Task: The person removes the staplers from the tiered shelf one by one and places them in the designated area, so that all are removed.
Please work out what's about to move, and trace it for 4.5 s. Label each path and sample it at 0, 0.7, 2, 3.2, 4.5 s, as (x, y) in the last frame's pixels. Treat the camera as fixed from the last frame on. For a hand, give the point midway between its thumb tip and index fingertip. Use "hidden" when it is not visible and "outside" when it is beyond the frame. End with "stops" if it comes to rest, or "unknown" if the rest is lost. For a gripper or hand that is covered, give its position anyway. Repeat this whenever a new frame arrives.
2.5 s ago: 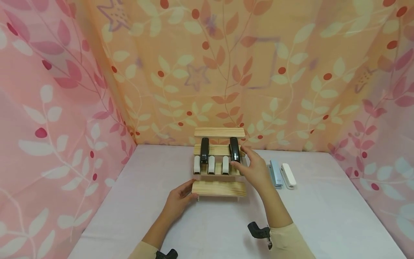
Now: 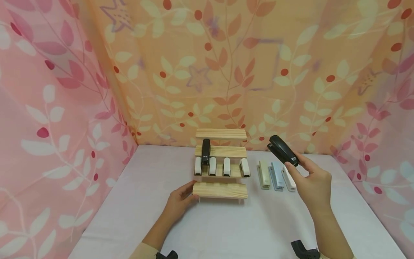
black stapler: (283, 150) (313, 161) (309, 175) (306, 179) (304, 181)
right hand: (290, 158) (321, 168) (315, 179) (311, 187) (316, 181)

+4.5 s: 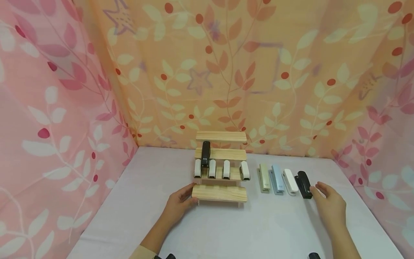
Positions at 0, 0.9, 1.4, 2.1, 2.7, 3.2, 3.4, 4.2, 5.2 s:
black stapler: (206, 154) (206, 154) (206, 154) (206, 154) (206, 154) (206, 153) (205, 154) (210, 151) (245, 156)
right hand: (317, 184) (277, 162) (250, 159) (216, 158) (204, 159) (202, 157) (203, 157) (211, 153) (251, 162)

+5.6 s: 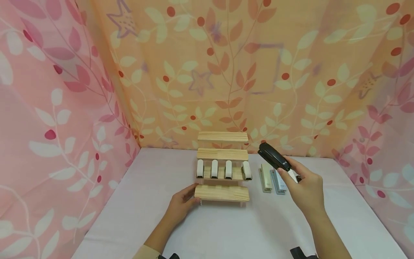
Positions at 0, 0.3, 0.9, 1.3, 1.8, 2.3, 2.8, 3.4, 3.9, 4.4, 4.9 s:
black stapler: (274, 157) (286, 159) (310, 160) (321, 163) (331, 170) (329, 177) (324, 182) (322, 184) stops
right hand: (282, 164) (295, 167) (318, 168) (328, 169) (339, 175) (336, 181) (331, 187) (329, 189) (327, 193) (326, 193) (332, 185)

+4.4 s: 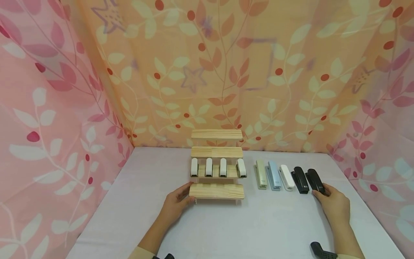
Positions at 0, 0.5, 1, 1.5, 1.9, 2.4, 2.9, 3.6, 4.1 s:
right hand: (321, 189) (327, 180) (306, 165) (273, 164) (257, 167) (245, 171) (242, 171) stops

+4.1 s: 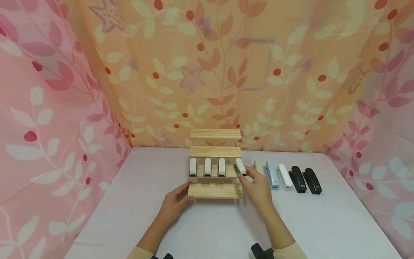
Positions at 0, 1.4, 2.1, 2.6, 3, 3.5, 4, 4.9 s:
small white stapler: (240, 167) (269, 180) (268, 188) (267, 191) (267, 192) (265, 193) stops
right hand: (239, 171) (271, 185) (269, 192) (269, 195) (268, 197) (267, 198) (265, 201) (266, 198)

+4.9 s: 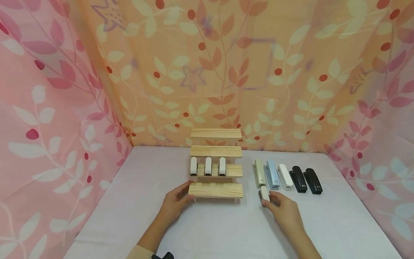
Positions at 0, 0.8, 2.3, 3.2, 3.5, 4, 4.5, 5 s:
small white stapler: (222, 166) (222, 166) (222, 166) (223, 166) (223, 166) (225, 166) (234, 162) (261, 163)
right hand: (266, 197) (257, 172) (223, 171) (221, 169) (223, 169) (225, 170) (235, 166) (263, 168)

